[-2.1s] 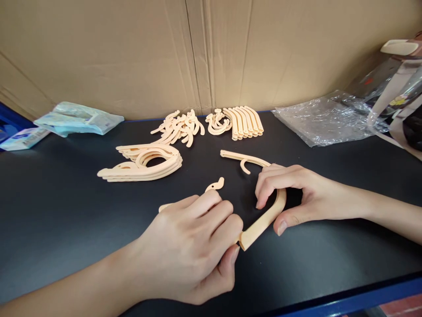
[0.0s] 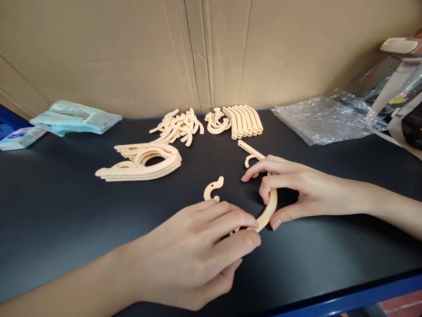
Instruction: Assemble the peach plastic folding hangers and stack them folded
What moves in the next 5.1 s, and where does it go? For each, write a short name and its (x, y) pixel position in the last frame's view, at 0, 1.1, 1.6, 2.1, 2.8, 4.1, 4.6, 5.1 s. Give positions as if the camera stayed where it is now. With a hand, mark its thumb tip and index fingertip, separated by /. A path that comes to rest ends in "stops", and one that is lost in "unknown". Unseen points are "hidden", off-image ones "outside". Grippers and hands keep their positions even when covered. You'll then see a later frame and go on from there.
peach folding hanger with hook: (272, 194) (267, 186) (264, 210) (235, 200) (235, 205) (227, 192) (227, 191) (223, 192)
peach curved hanger clip: hidden (236, 170) (222, 175) (212, 158) (224, 162) (215, 156) (212, 155) (218, 156)
peach curved hanger clip: (211, 191) (211, 191) (211, 191) (211, 191) (211, 191) (211, 191) (244, 251) (279, 211)
left hand: (234, 251)/(253, 248) (211, 197)/(221, 172) (235, 215)/(241, 195) (211, 189)/(219, 184) (224, 203)/(234, 184) (217, 184)/(223, 173) (224, 198)/(235, 184) (213, 191)/(210, 194)
right hand: (270, 229)/(271, 208) (258, 203)/(277, 195) (263, 188)/(260, 189) (263, 202)/(259, 198) (260, 215)/(238, 185) (265, 296)/(227, 244) (261, 234)/(250, 230) (287, 194)/(292, 216)

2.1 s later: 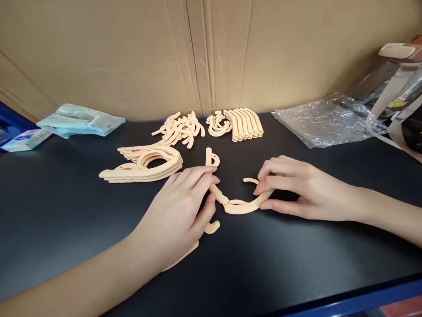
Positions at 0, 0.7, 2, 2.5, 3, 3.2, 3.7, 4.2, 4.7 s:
peach folding hanger with hook: (236, 203) (235, 207) (228, 194) (228, 193) (224, 195) (224, 194) (219, 190) (204, 190) (205, 184)
peach curved hanger clip: (214, 160) (225, 165) (216, 159) (214, 157) (219, 159) (220, 161) (219, 158) (218, 158) (217, 154)
peach curved hanger clip: (200, 238) (200, 238) (200, 238) (245, 253) (279, 213) (285, 210) (284, 210) (291, 197) (283, 196)
left hand: (212, 191)/(220, 186) (225, 205)/(235, 186) (218, 186)/(224, 175) (225, 200)/(236, 186) (214, 193)/(211, 196) (219, 198)/(218, 198) (224, 204)/(216, 205) (267, 227)/(263, 194) (257, 207)/(262, 213)
right hand: (264, 205)/(260, 200) (260, 218)/(238, 188) (266, 298)/(228, 246) (262, 237)/(250, 232) (287, 196)/(292, 219) (279, 211)/(286, 209) (286, 215)/(292, 224) (297, 208)/(297, 209) (288, 203)/(297, 214)

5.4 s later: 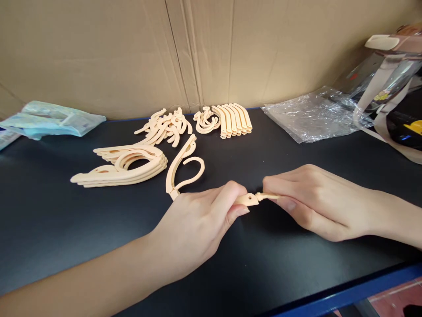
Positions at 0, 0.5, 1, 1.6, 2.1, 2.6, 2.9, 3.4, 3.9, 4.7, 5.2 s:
peach folding hanger with hook: (186, 182) (189, 184) (188, 185) (189, 186) (190, 186) (193, 187) (194, 182) (202, 193) (211, 200) (224, 207) (223, 215)
peach curved hanger clip: (191, 149) (193, 152) (194, 151) (196, 152) (200, 152) (201, 153) (199, 152) (197, 153) (197, 155) (209, 178) (200, 205)
peach curved hanger clip: (269, 196) (267, 200) (265, 200) (264, 204) (266, 209) (277, 203) (255, 188) (251, 204) (249, 220) (242, 182) (216, 188)
left hand: (244, 205)/(242, 210) (247, 212)/(244, 219) (247, 210)/(243, 217) (251, 210)/(248, 206) (246, 210)/(246, 217) (238, 220)/(245, 222) (240, 215)/(247, 214) (243, 245)/(248, 230) (179, 190)/(195, 174) (192, 199)/(210, 189) (211, 233)/(213, 196)
right hand: (274, 200)/(287, 214) (271, 206)/(282, 219) (270, 206)/(283, 218) (272, 208)/(279, 219) (275, 210)/(280, 224) (269, 208)/(270, 207) (264, 202)/(252, 177) (262, 220)/(255, 214) (259, 238)/(253, 233) (258, 190)/(247, 186) (250, 233)/(235, 200)

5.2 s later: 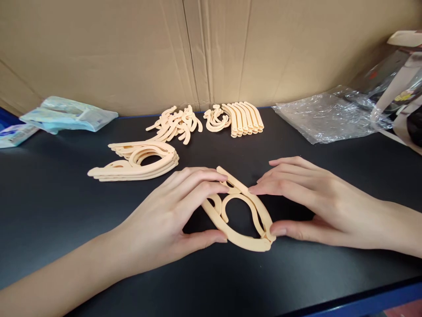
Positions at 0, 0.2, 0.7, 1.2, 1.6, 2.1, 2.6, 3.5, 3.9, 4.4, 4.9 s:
peach folding hanger with hook: (239, 213) (234, 218) (229, 214) (147, 136) (137, 152) (137, 156) stops
peach curved hanger clip: (214, 202) (209, 212) (206, 221) (119, 146) (111, 159) (112, 161) stops
peach curved hanger clip: (231, 186) (220, 193) (212, 199) (122, 131) (116, 146) (118, 148) stops
left hand: (226, 231)/(228, 193) (235, 249)/(233, 181) (221, 238)/(233, 183) (146, 161)/(137, 99) (130, 164)/(128, 117) (132, 165)/(133, 122) (130, 170)/(126, 122) (122, 175)/(120, 125) (122, 178)/(121, 125) (125, 176)/(121, 128) (128, 174)/(119, 124)
right hand: (268, 232)/(251, 198) (259, 267)/(240, 199) (267, 226)/(247, 180) (267, 194)/(253, 170) (263, 192)/(249, 176) (262, 191)/(248, 179) (262, 192)/(249, 179) (264, 194)/(249, 181) stops

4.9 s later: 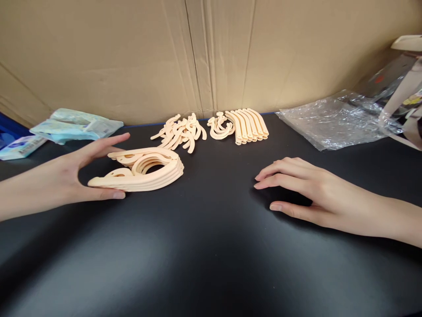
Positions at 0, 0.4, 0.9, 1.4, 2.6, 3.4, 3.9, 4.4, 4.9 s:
peach curved hanger clip: hidden hidden hidden hidden hidden (187, 126) (222, 146) (226, 189) (225, 196)
left hand: (133, 186)/(126, 134) (129, 173)/(124, 119) (229, 235)/(241, 201) (227, 229)/(239, 200) (226, 230)/(238, 200) (226, 231)/(238, 202) (225, 227)/(239, 209) (223, 222)/(239, 212) (229, 238)/(238, 224)
right hand: (274, 206)/(258, 192) (273, 205)/(257, 191) (244, 174)/(235, 163) (188, 160)/(176, 128) (172, 142)/(167, 126) (185, 120)/(184, 124) (226, 124)/(227, 131) (217, 169)/(214, 170) (194, 142)/(193, 147)

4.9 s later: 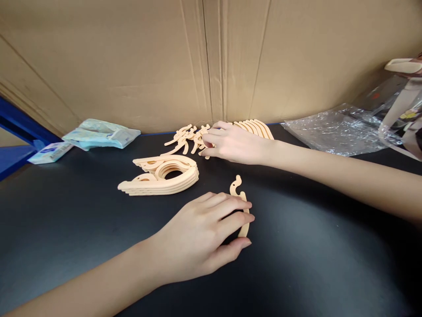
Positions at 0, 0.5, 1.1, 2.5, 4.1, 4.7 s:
peach curved hanger clip: (206, 144) (208, 145) (249, 201) (248, 211) stops
left hand: (248, 237)/(254, 225) (244, 230)/(253, 227) (241, 224)/(247, 211) (242, 225)/(250, 207) stops
right hand: (210, 150)/(207, 154) (211, 139)/(209, 149) (261, 218)/(260, 219) (212, 136)/(211, 136) (202, 129)/(198, 137) (167, 134)/(169, 143)

